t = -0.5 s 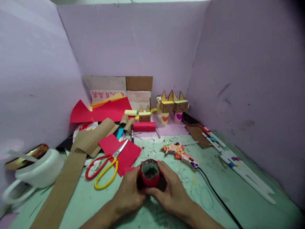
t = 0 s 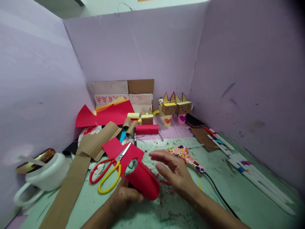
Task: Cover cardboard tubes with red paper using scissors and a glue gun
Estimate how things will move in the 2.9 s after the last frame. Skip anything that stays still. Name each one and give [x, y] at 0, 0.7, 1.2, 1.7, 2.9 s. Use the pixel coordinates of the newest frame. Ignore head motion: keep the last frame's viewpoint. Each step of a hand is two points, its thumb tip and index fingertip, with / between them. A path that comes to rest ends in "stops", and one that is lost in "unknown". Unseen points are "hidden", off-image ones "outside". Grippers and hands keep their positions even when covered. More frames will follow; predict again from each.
scissors with red and yellow handles: [114, 163] [116, 162] [105, 155] hidden [135, 183]
tube wrapped in red paper: [142, 179] [164, 162] [166, 160] [163, 163] [160, 166]
left hand: [142, 202]/[148, 188] [120, 168]/[122, 158] [106, 161]/[103, 152] unknown
right hand: [155, 165]/[150, 157] [159, 167]/[158, 152] [159, 164]/[159, 152] [154, 179]/[155, 166] [154, 182]/[153, 172]

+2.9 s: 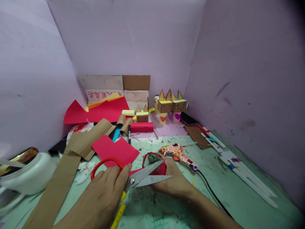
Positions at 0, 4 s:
scissors with red and yellow handles: [127, 184] [114, 183]
tube wrapped in red paper: [154, 165] [154, 177]
left hand: [112, 189]/[133, 168] [104, 196]/[122, 169]

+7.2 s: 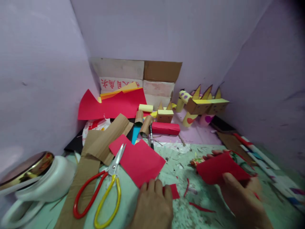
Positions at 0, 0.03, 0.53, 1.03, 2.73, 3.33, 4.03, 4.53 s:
tube wrapped in red paper: [220, 169] [224, 169] [217, 130] [209, 138] stops
bare cardboard tube: [139, 118] [139, 118] [139, 118] [139, 118] [140, 108] [174, 187] [171, 180] [176, 185]
left hand: [166, 208]/[168, 191] [163, 207]/[167, 190] [161, 197]/[166, 195] [145, 188]/[145, 162] unknown
right hand: [218, 169]/[217, 152] [221, 169]/[220, 152] [211, 136]/[209, 124] [181, 142]/[176, 139] [141, 100]/[141, 97] [191, 186]/[189, 177] [190, 194]/[185, 168] [193, 201]/[201, 172]

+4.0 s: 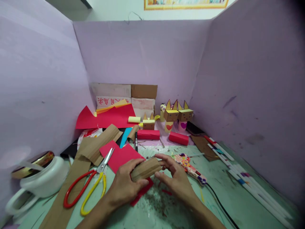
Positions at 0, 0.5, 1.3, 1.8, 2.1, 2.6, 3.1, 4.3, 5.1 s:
bare cardboard tube: [147, 169] [150, 171] [150, 175] [169, 179] [169, 201] [169, 198] [169, 199] [168, 191] [168, 191]
small red paper strip: [142, 192] [142, 192] [142, 192] [142, 192] [142, 192] [144, 182] [132, 151] hidden hidden
colorful patterned glue gun: [188, 166] [188, 166] [188, 166] [188, 166] [188, 166] [188, 166] [188, 166] [182, 161] [191, 147]
left hand: [145, 179]/[145, 161] [146, 181]/[148, 165] [149, 184]/[151, 168] [114, 151]/[112, 148] [124, 159]/[123, 156] [133, 189]/[137, 188] [125, 169]/[128, 172] [126, 169]/[129, 170] [128, 167]/[130, 170]
right hand: [156, 173]/[155, 157] [157, 177]/[162, 156] [147, 191]/[149, 164] [172, 175]/[171, 164] [173, 198]/[171, 182] [172, 192]/[172, 180] [173, 195]/[172, 182] [189, 170]/[187, 166] [192, 153]/[193, 152]

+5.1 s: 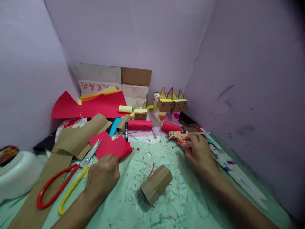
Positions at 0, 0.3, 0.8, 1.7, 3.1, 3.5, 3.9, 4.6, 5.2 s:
bare cardboard tube: [156, 184] [151, 189] [166, 184] [191, 176] [160, 182] [150, 188] [151, 187] [151, 185] [152, 187]
notched red paper sheet: [112, 147] [124, 144] [147, 171] [151, 172] [147, 167] stops
colorful patterned glue gun: [181, 138] [183, 145] stops
left hand: [114, 160]/[117, 163] [117, 160]/[126, 153] [138, 206]/[147, 192] [142, 185]/[145, 185] [132, 168]/[132, 168] [131, 208]/[138, 194] [136, 203]/[145, 186] [137, 205]/[145, 184] [138, 198]/[146, 184]
right hand: [182, 144]/[183, 143] [161, 190]/[164, 190] unknown

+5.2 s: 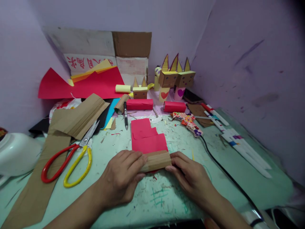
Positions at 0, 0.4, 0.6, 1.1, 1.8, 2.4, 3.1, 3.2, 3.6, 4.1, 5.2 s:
bare cardboard tube: [154, 162] [154, 163] [150, 165] [151, 161] [144, 164] [144, 164] [149, 160] stops
left hand: [141, 172]/[148, 159] [140, 174]/[149, 160] [141, 174]/[148, 160] [134, 168]/[134, 157] [129, 152]/[131, 162] [140, 172]/[146, 158] [138, 168]/[144, 155] stops
right hand: [169, 165]/[166, 169] [161, 173]/[160, 155] [158, 168]/[149, 158] [157, 167]/[148, 154] [154, 171]/[145, 158] [152, 170]/[145, 157] [170, 172]/[169, 148] [167, 173]/[165, 149] [164, 171]/[160, 151] [165, 172]/[162, 151] [179, 154]/[173, 147]

